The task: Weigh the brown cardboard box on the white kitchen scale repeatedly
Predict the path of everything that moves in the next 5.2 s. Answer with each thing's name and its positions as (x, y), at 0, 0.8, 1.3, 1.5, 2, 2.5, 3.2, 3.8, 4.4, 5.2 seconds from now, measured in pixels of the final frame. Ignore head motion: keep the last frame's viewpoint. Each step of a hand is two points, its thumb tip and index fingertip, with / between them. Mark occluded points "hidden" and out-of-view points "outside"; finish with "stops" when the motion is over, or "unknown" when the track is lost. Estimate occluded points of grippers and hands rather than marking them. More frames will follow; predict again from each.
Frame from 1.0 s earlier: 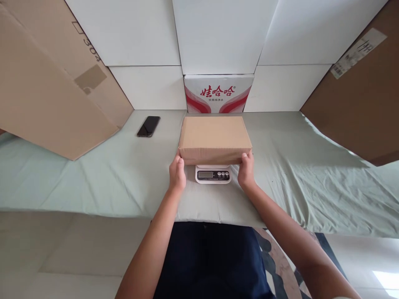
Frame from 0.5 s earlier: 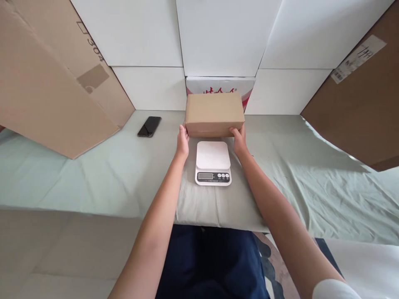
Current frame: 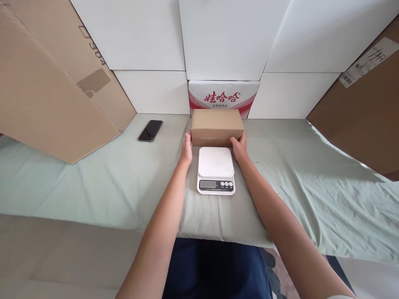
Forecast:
small brown cardboard box: (217, 128) (217, 127) (217, 127) (218, 128) (217, 124) (223, 132) (222, 148) stops
left hand: (184, 132)/(193, 127) (185, 131)/(196, 127) (176, 132)/(188, 130) (180, 132)/(193, 130) (182, 132)/(192, 128) (182, 154)/(190, 142) (179, 170)/(186, 155) (179, 169)/(185, 155) (171, 168)/(178, 152) (172, 168)/(180, 153)
right hand: (231, 139)/(233, 130) (231, 140)/(234, 129) (235, 140)/(237, 128) (235, 139)/(235, 131) (233, 139)/(235, 128) (241, 154)/(252, 134) (242, 166)/(251, 147) (241, 166)/(253, 145) (268, 158)/(267, 145) (264, 154)/(256, 145)

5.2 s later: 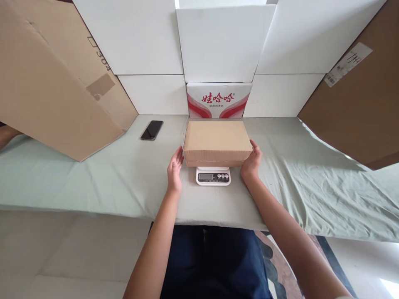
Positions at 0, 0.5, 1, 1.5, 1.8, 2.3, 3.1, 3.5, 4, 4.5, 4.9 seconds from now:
small brown cardboard box: (218, 144) (218, 144) (218, 144) (218, 144) (218, 144) (218, 143) (216, 119) (214, 126) stops
left hand: (174, 161)/(180, 148) (174, 161)/(181, 148) (175, 161)/(181, 148) (176, 161)/(181, 148) (176, 160)/(181, 148) (175, 164)/(182, 152) (191, 135)/(191, 124) (194, 144)/(193, 130) unknown
right hand: (257, 148)/(250, 141) (257, 147)/(249, 142) (256, 146)/(247, 143) (254, 145)/(246, 144) (254, 145)/(246, 145) (252, 149)/(246, 147) (235, 133)/(243, 118) (232, 135)/(237, 122) (229, 137)/(238, 122) (230, 138)/(230, 128) (230, 138)/(230, 129)

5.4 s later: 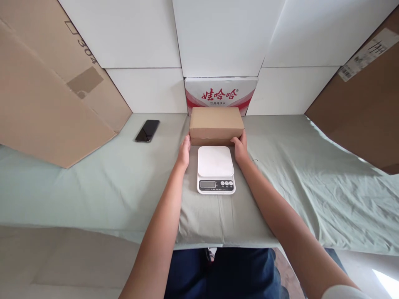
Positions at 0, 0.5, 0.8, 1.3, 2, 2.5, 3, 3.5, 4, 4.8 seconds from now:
small brown cardboard box: (216, 126) (216, 127) (216, 127) (217, 127) (215, 122) (219, 149) stops
left hand: (185, 134)/(192, 130) (183, 134)/(191, 130) (183, 135)/(191, 130) (184, 135)/(191, 130) (179, 143)/(183, 134) (179, 186)/(179, 163) (184, 181)/(181, 160) (184, 180)/(181, 159) (157, 185)/(152, 161) (158, 181)/(162, 159)
right hand: (233, 140)/(233, 129) (232, 140)/(234, 128) (232, 140)/(233, 129) (231, 140)/(234, 127) (229, 147)/(245, 124) (239, 172)/(252, 148) (237, 170)/(246, 149) (238, 170)/(245, 150) (262, 163)/(275, 144) (266, 156)/(265, 146)

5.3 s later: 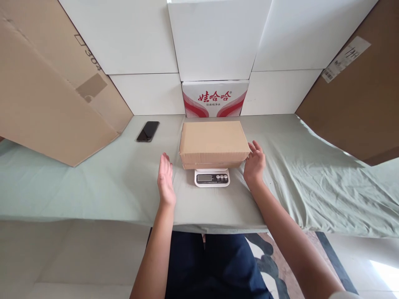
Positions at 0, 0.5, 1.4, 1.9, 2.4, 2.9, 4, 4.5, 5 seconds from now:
small brown cardboard box: (214, 145) (214, 145) (214, 134) (212, 126) (212, 127) (212, 127) (212, 121) (212, 142) (214, 145)
left hand: (159, 174)/(163, 156) (159, 174)/(165, 155) (177, 156)/(180, 145) (185, 136)/(188, 134) (177, 135)/(184, 131) (183, 136)/(187, 131) (188, 152)/(183, 135) (186, 174)/(180, 156) (187, 176)/(181, 157)
right hand: (256, 151)/(253, 142) (258, 150)/(254, 141) (233, 153)/(236, 138) (225, 136)/(227, 129) (231, 139)/(240, 128) (229, 141)/(231, 128) (227, 142)/(238, 125) (230, 163)/(242, 144) unknown

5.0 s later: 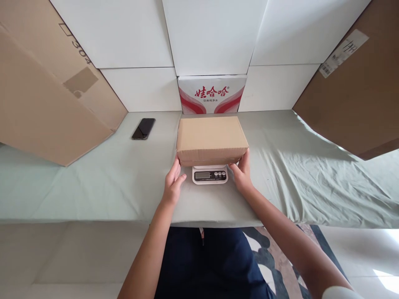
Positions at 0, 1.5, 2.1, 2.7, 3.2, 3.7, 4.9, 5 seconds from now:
small brown cardboard box: (212, 141) (213, 141) (209, 113) (210, 121) (209, 121) (209, 128) (213, 140) (213, 141)
left hand: (185, 174)/(179, 154) (163, 169)/(169, 151) (177, 128)/(183, 122) (168, 129)/(173, 123) (177, 128)/(185, 125) (169, 156)/(177, 140) (171, 169)/(178, 153) (170, 169)/(178, 153)

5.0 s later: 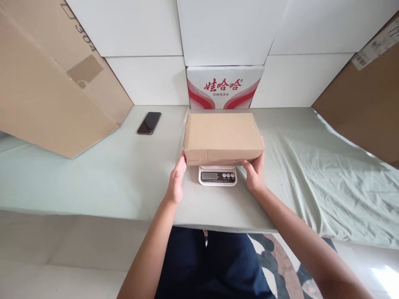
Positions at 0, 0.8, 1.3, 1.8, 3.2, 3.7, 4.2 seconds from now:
small brown cardboard box: (223, 140) (223, 140) (223, 140) (223, 140) (223, 140) (225, 114) (220, 119)
left hand: (176, 170)/(185, 151) (161, 167)/(167, 146) unknown
right hand: (242, 160)/(258, 138) (263, 153)/(271, 137) (267, 151)/(271, 136) (268, 150)/(271, 136) (263, 150)/(260, 136) (253, 129)/(251, 116) (239, 125)/(239, 118)

